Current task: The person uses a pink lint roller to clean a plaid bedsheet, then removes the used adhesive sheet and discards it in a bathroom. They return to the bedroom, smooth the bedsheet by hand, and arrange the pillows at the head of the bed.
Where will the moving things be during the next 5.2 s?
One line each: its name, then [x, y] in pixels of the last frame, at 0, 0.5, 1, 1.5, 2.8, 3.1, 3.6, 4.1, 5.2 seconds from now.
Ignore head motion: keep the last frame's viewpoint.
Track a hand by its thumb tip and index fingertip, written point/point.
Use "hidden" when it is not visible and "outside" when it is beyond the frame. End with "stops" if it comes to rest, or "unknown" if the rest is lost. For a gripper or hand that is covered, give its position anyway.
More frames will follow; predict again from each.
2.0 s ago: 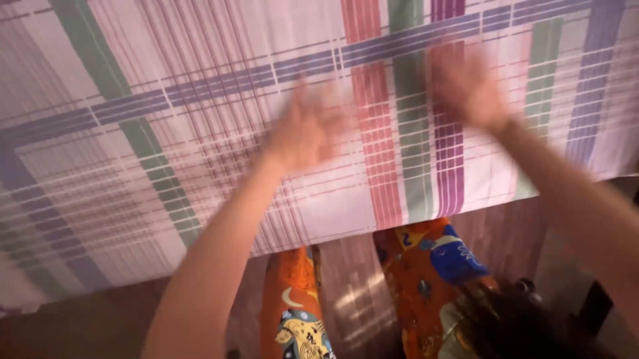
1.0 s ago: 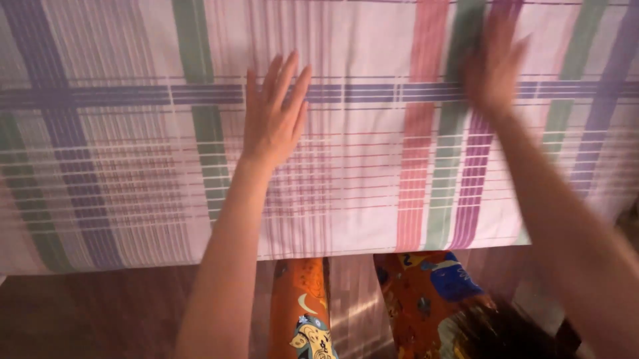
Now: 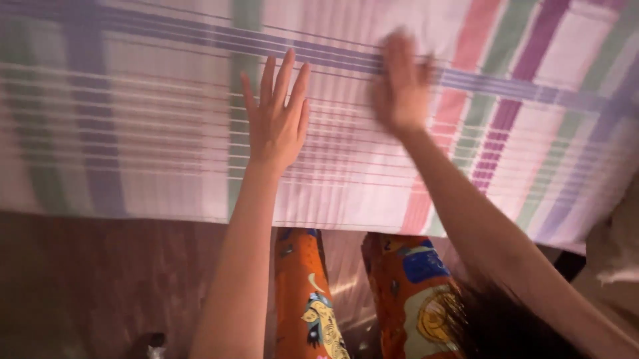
left hand: [305, 96]/[310, 65] [414, 130]/[434, 104] [469, 115]/[499, 84] [566, 169]/[614, 138] outside outside outside outside outside
right hand: [377, 82]/[384, 50] [517, 226]/[534, 234] [536, 104]/[571, 97] [520, 203]/[563, 206] [532, 226]/[540, 237] [587, 260]/[624, 255] outside outside outside

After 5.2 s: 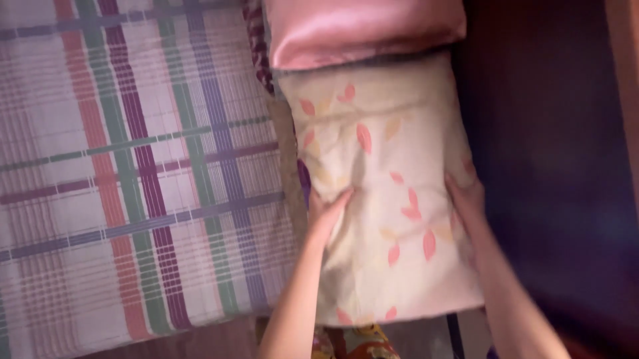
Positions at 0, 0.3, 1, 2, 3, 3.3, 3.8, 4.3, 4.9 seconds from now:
cream leaf-print pillow: [384, 184] [390, 194] [389, 181] [395, 174] [399, 173] stops
pink satin pillow: [364, 22] [364, 22] [364, 22] [364, 22] outside [363, 8] stops
left hand: [356, 191]/[325, 177] [360, 194]/[324, 179] [349, 162]/[316, 156] [336, 121]/[305, 130] [303, 76]/[295, 76] [345, 113]/[317, 114] [344, 200]/[345, 198] [339, 211]/[338, 209] [326, 230]/[311, 233]
right hand: [446, 174]/[463, 168] [452, 174]/[464, 169] [453, 134]/[459, 136] [464, 109]/[469, 106] [474, 47]/[464, 47] [425, 97]/[432, 80] [457, 150]/[470, 143] [464, 146]/[473, 143] [406, 147]/[416, 120]

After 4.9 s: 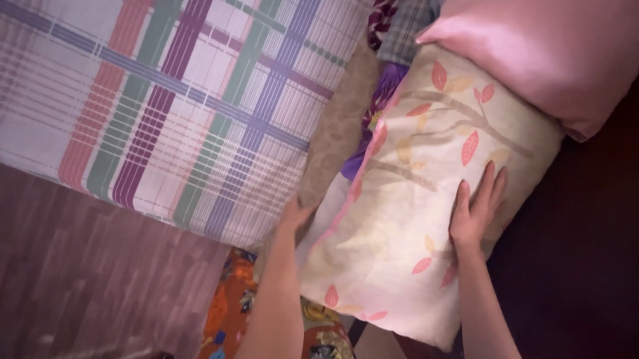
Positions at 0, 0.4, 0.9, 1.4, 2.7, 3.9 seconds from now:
left hand: [317, 201]/[298, 193] [315, 185]/[302, 177] [345, 159]/[325, 148] [307, 185]/[301, 179] outside unknown
right hand: [465, 181]/[493, 163] [450, 177]/[479, 155] [436, 174]/[465, 151] [435, 172]/[462, 151] [95, 338]/[115, 290] unknown

